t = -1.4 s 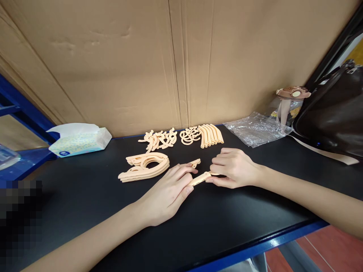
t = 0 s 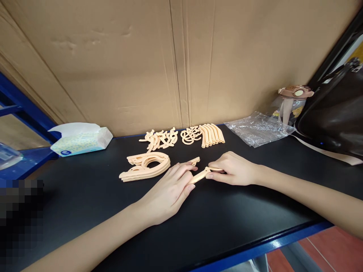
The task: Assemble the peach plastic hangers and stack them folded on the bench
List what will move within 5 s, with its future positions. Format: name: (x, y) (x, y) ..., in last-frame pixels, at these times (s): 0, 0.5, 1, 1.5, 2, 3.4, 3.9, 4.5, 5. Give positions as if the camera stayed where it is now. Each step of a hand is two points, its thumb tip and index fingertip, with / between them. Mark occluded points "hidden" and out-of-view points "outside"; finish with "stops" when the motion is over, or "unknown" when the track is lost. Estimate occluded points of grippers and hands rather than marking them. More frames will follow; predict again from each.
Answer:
peach folding plastic hanger: (198, 176) (198, 177) (199, 178) (198, 177) (199, 178) (198, 186) (199, 189) (195, 188) (192, 187)
left hand: (193, 185)/(199, 185) (194, 186)/(202, 178) (193, 186)/(202, 179) (193, 186)/(202, 179) (194, 187)/(203, 180) (199, 191)/(195, 166) (200, 194)/(191, 163) (201, 195)/(191, 162) (200, 194)/(194, 163)
right hand: (206, 177)/(223, 177) (206, 177)/(221, 180) (207, 177)/(221, 176) (207, 177)/(223, 178) (207, 179)/(222, 180) (224, 170)/(225, 180) (215, 186)/(214, 183) (215, 199)/(207, 197) (213, 190)/(200, 196)

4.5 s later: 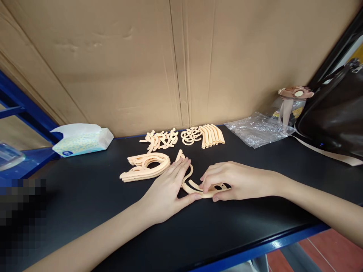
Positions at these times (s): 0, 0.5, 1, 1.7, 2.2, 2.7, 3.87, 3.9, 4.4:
peach folding plastic hanger: (195, 188) (192, 187) (197, 182) (200, 179) (198, 181) (198, 180) (195, 176) stops
left hand: (201, 196)/(191, 162) (200, 194)/(194, 163) (193, 190)/(202, 170) (186, 181)/(198, 166) (199, 194)/(196, 165) (199, 196)/(197, 165) (195, 188)/(193, 159) (195, 188)/(193, 159) (193, 186)/(195, 159)
right hand: (215, 200)/(207, 197) (213, 191)/(200, 197) (210, 180)/(202, 183) (207, 169)/(205, 169) (204, 204)/(201, 173) (212, 191)/(200, 171) (206, 167)/(214, 172) (206, 167)/(214, 173) (209, 160)/(212, 173)

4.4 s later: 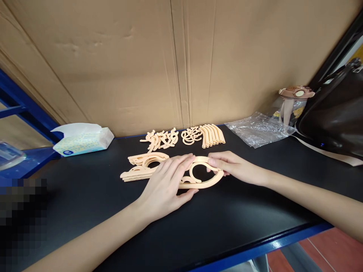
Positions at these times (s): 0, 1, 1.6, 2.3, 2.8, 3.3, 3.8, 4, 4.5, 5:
peach folding plastic hanger: (195, 175) (149, 156) (147, 160) stops
left hand: (193, 185)/(196, 158) (143, 168)/(144, 142) (144, 169)/(147, 145) (144, 172)/(147, 146) (140, 172)/(142, 145) (141, 173)/(142, 145) (143, 172)/(143, 145) (143, 172)/(143, 145) (142, 171)/(144, 145) (171, 176)/(175, 156)
right hand: (209, 159)/(212, 173) (205, 167)/(207, 175) (206, 169)/(205, 176) stops

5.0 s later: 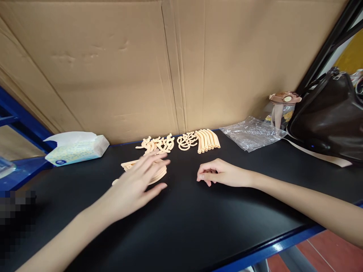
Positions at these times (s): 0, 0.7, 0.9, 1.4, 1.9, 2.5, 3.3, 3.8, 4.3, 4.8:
pair of curved peach hanger arms: (215, 138) (215, 138) (215, 138) (215, 136) (215, 136) (216, 136) (221, 135) stops
left hand: (166, 184)/(170, 164) (189, 188)/(195, 176) (187, 188)/(194, 176) stops
right hand: (199, 177)/(199, 183) (199, 179)/(199, 184) (205, 159)/(205, 163) (214, 143)/(212, 137) (213, 145)/(210, 139) (214, 142)/(214, 141) (220, 139)/(222, 140) (222, 141)/(225, 140) (222, 139)/(222, 144) (221, 139)/(221, 143)

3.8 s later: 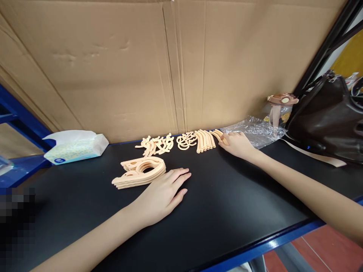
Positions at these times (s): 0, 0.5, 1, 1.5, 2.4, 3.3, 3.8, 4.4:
pair of curved peach hanger arms: (221, 136) (221, 135) (221, 135) (223, 135) (196, 184) stops
right hand: (221, 141)/(223, 140) (221, 139)/(221, 143) (220, 139)/(219, 143) (225, 142)/(223, 142) (201, 185)/(191, 170) (222, 143)/(219, 142) (212, 142)/(212, 142) (210, 142)/(209, 142)

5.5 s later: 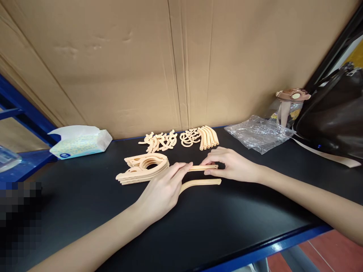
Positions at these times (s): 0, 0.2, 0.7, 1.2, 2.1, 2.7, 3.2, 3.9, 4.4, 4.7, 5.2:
pair of curved peach hanger arms: (197, 175) (198, 176) (198, 178) (198, 179) (200, 170) (198, 171) (198, 172) (198, 184) (199, 187) (201, 190) (202, 191)
left hand: (180, 178)/(194, 166) (188, 184)/(201, 170) (190, 186)/(198, 175) (189, 185)/(199, 174) (188, 182)/(192, 175) (188, 182)/(191, 176) (188, 182)/(194, 175) (190, 187)/(195, 183) (190, 191)/(195, 189) (190, 192)/(194, 192) (189, 193)/(192, 195)
right hand: (205, 174)/(202, 171) (206, 173)/(202, 172) (206, 174)/(203, 176) (208, 176)/(208, 176) (212, 172)/(212, 170) (209, 175)/(211, 170) (208, 176)/(210, 172) (212, 192)/(215, 183) (213, 197)/(215, 186) (206, 169)/(207, 165) (197, 141)/(198, 142)

